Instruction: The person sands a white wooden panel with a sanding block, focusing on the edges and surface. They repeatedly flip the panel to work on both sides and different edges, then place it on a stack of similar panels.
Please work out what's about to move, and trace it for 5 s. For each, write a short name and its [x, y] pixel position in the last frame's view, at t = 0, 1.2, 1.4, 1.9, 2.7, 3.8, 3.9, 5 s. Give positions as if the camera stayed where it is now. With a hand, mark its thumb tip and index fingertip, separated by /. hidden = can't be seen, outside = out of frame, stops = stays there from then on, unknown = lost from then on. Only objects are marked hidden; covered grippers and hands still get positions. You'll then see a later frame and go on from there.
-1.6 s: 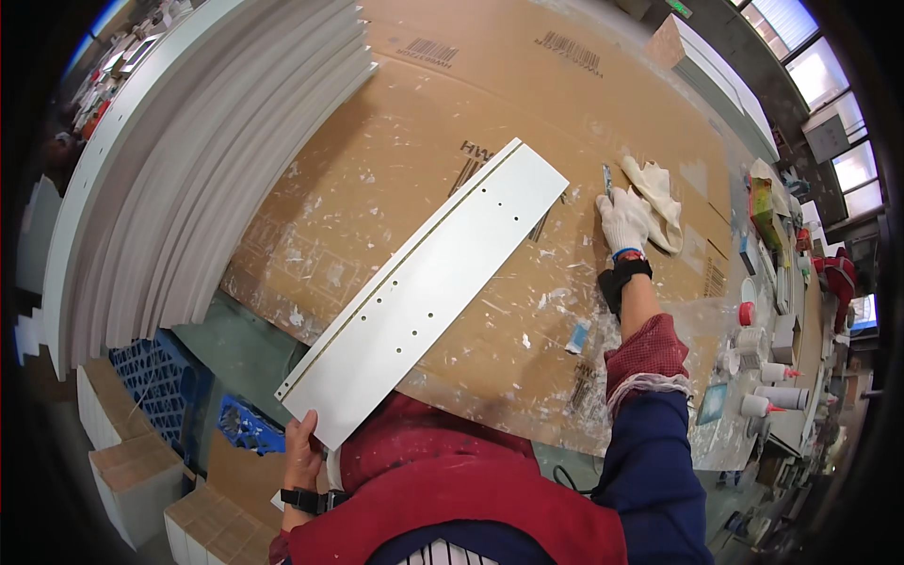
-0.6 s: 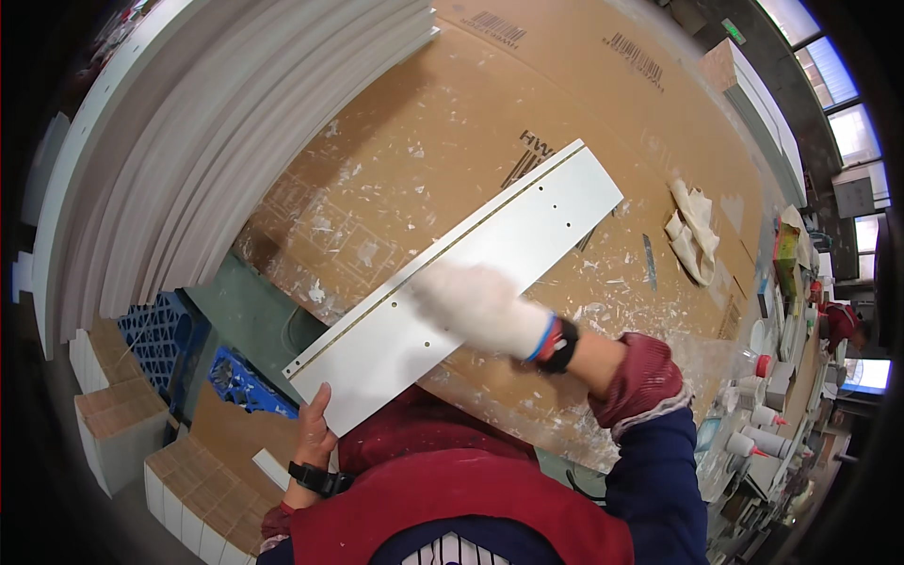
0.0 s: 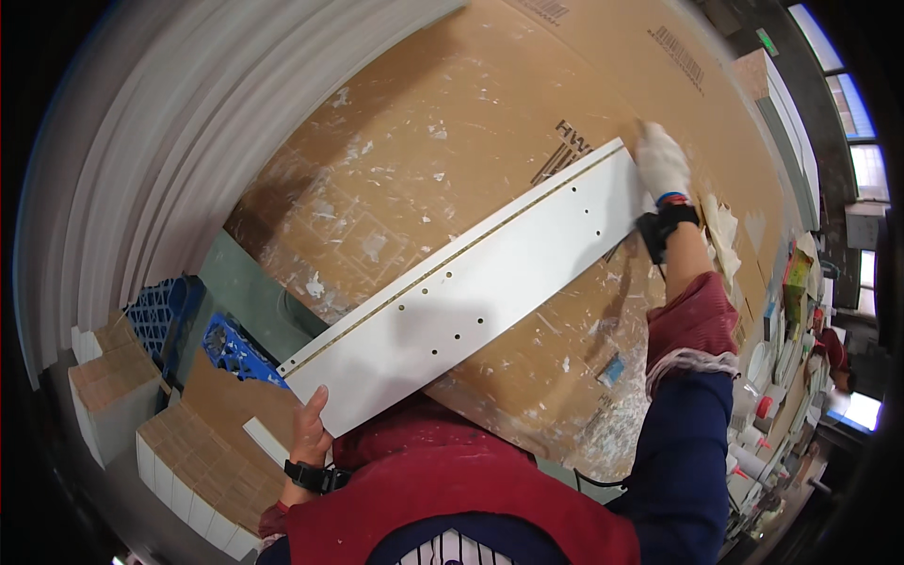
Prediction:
metal scraper blade: [643, 130] [482, 221] [433, 285] [488, 275] hidden [585, 170] [578, 173] [526, 254]
left hand: [323, 388]/[326, 370] [359, 377]/[398, 352] [316, 357]/[393, 348] [372, 368]/[393, 347] [316, 412]/[283, 371] [339, 398]/[355, 383] [340, 400]/[355, 384] [305, 405]/[290, 378]
right hand: [643, 137]/[647, 132] [470, 248]/[485, 238] [446, 302]/[450, 291] [503, 294]/[506, 280] [676, 196]/[680, 196] [590, 186]/[592, 183] [574, 194]/[576, 186] [539, 271]/[542, 261]

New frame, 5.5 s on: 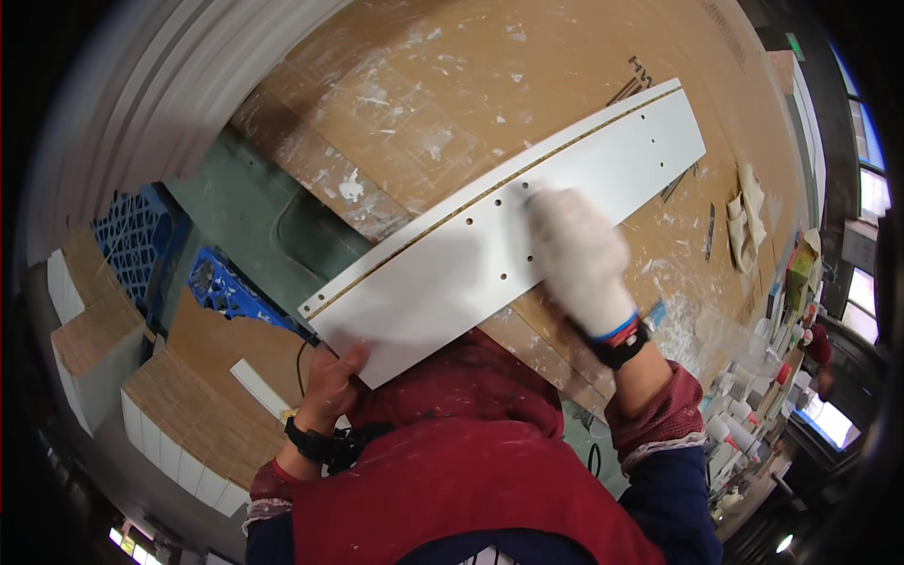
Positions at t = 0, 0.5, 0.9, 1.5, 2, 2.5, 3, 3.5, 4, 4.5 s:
white wooden panel: [517, 226] [512, 225] [513, 227] [515, 226] [508, 229] [504, 236] [509, 224] [510, 220] [514, 217] [522, 206]
metal scraper blade: [530, 195] [551, 172] [590, 157] [602, 126] [581, 144] [455, 315] [484, 253] [512, 192] [486, 206] [581, 199]
left hand: [360, 343]/[364, 316] [364, 340]/[367, 315] [364, 340]/[369, 317] [367, 335]/[374, 310] [310, 313]/[376, 300] [311, 310]/[374, 295] [312, 307]/[381, 289] [357, 321]/[390, 302] [351, 323]/[382, 307] [366, 342]/[372, 310]
right hand: [541, 214]/[535, 207] [563, 200]/[556, 185] [591, 173]/[598, 168] [606, 138]/[607, 130] [575, 162]/[575, 138] [486, 337]/[463, 323] [426, 373]/[427, 364] [534, 219]/[524, 208] [508, 228]/[506, 223] [474, 261]/[478, 250]

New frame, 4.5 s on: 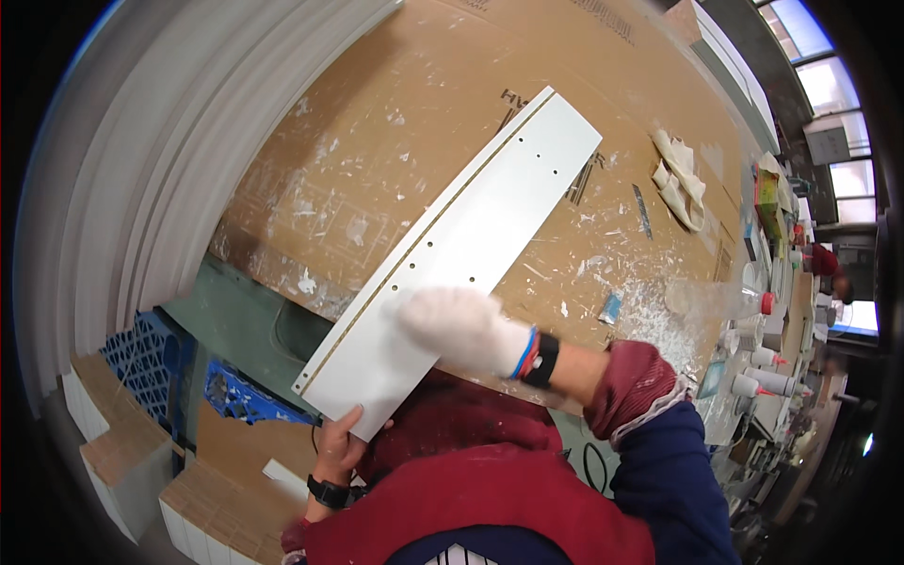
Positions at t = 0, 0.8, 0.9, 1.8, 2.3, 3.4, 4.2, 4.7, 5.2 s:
metal scraper blade: [500, 231] [604, 187] stops
clear plastic bottle with red cap: [718, 299] [718, 299] [718, 299] [596, 214] [599, 209] [728, 271] stops
cream wiping cloth: [678, 179] [678, 179] [678, 179] [678, 179] [678, 179] [676, 161] [378, 294] [390, 280] [556, 86]
left hand: [357, 406]/[359, 380] [354, 437]/[359, 414] [352, 425]/[355, 400] [341, 411]/[343, 388] [339, 411]/[341, 389] [343, 403]/[342, 378] [356, 405]/[358, 377] [354, 412]/[356, 381] [350, 415]/[348, 393]
right hand: [417, 315]/[418, 306] [698, 262]/[703, 260] [721, 301]/[732, 311] [604, 213]/[588, 176] [602, 211]/[594, 178] [658, 169]/[667, 151] [388, 343]/[392, 334] [391, 330]/[402, 323] [559, 97]/[566, 97]

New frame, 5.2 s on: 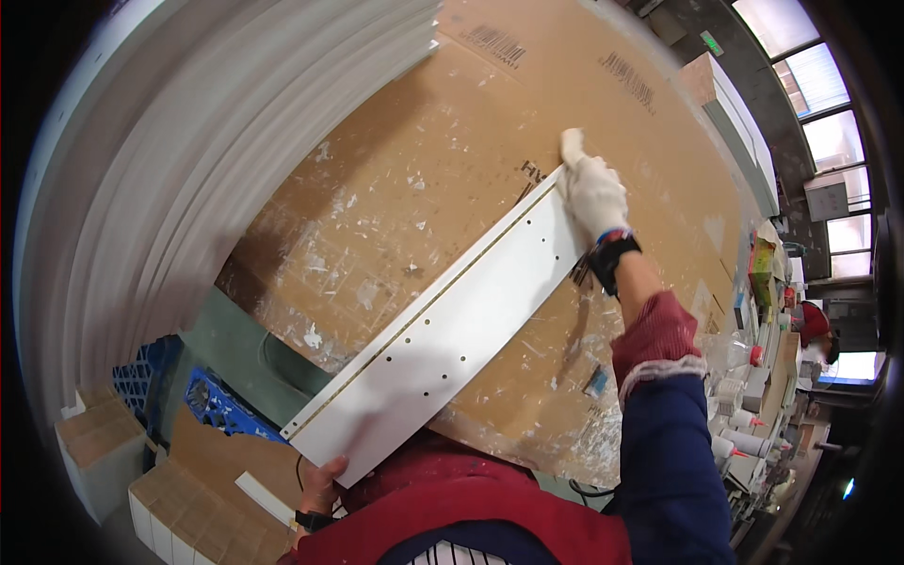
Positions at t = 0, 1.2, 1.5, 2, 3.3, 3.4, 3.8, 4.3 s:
white wooden panel: [446, 328] [436, 317] [444, 308] [433, 327] [439, 339] [443, 340] [430, 309] [411, 321]
cream wiping cloth: [573, 162] [569, 162] [422, 278] [526, 225] [532, 337] [564, 327] [328, 447] [541, 163]
left hand: [342, 459]/[339, 435] [337, 458]/[336, 433] [338, 451]/[337, 425] [297, 440]/[331, 416] [339, 442]/[351, 419] [348, 459]/[347, 433] [325, 473]/[316, 434] [322, 490]/[321, 453]
right hand: [574, 171]/[580, 170] [564, 186]/[571, 174] [422, 329]/[416, 318] [518, 239]/[512, 206] [548, 344]/[540, 326] [595, 334]/[585, 316] [372, 472]/[346, 465] [542, 154]/[547, 132]

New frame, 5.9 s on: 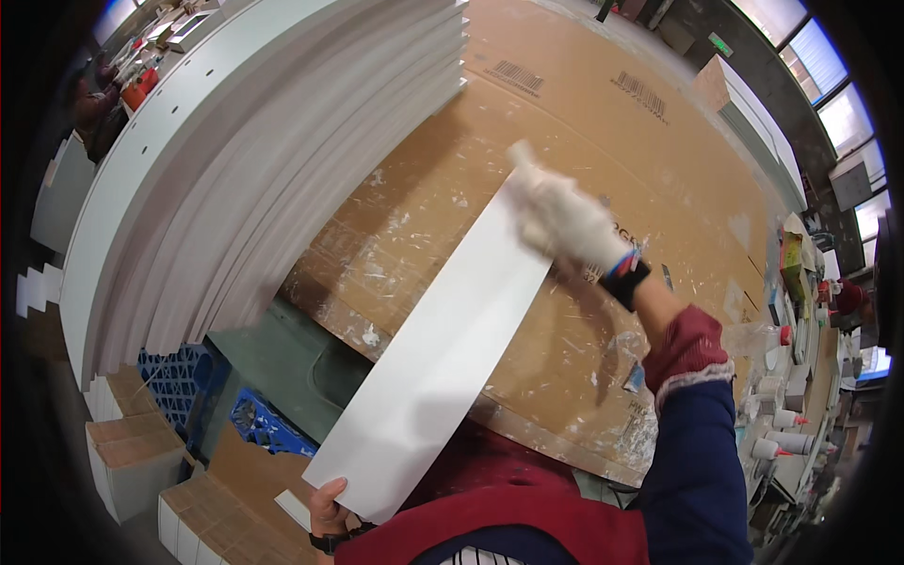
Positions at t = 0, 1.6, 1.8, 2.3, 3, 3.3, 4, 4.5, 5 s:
white wooden panel: [442, 340] [427, 334] [433, 330] [428, 326] [431, 318] [427, 321] [421, 320] stops
metal scraper blade: [635, 265] [635, 265] [635, 265] [638, 252] [570, 217] [558, 203] [545, 210] [558, 195] [611, 227]
cream wiping cloth: [534, 202] [593, 222] [644, 173] [639, 168] stops
left hand: [340, 481]/[345, 449] [295, 467]/[318, 435] [300, 464]/[321, 434] [311, 459]/[324, 437] [305, 455]/[319, 435] [300, 463]/[312, 443] [288, 462]/[302, 443] [282, 463]/[297, 445] [285, 453]/[302, 433]
right hand: [548, 219]/[547, 204] [587, 219]/[598, 197] [650, 189]/[656, 187] [630, 263]/[634, 264] [581, 225]/[581, 222] [567, 212]/[569, 211] [561, 217]/[561, 216] [568, 206]/[576, 205] [669, 254]/[669, 254]

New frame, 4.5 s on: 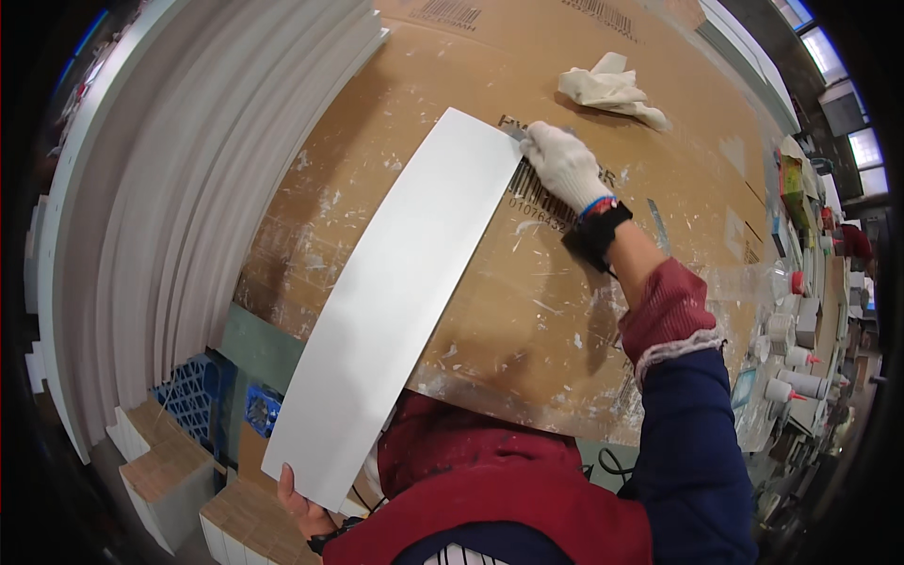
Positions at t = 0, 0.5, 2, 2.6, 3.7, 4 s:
white wooden panel: [386, 291] [386, 288] [383, 294] [386, 296] [334, 393] [295, 497]
metal scraper blade: [516, 133] [586, 161] hidden hidden hidden hidden
small blue sanding block: [628, 335] [628, 335] [551, 126] [547, 132] hidden hidden
left hand: [280, 462]/[292, 440] [280, 452]/[294, 429] [281, 462]/[289, 435] [283, 462]/[289, 434] [299, 450]/[299, 419] [287, 522]/[278, 487]
right hand: [531, 143]/[541, 141] [659, 188]/[659, 188] [541, 130]/[552, 118] [547, 133]/[556, 121] [625, 155]/[640, 146] [640, 126]/[581, 106]

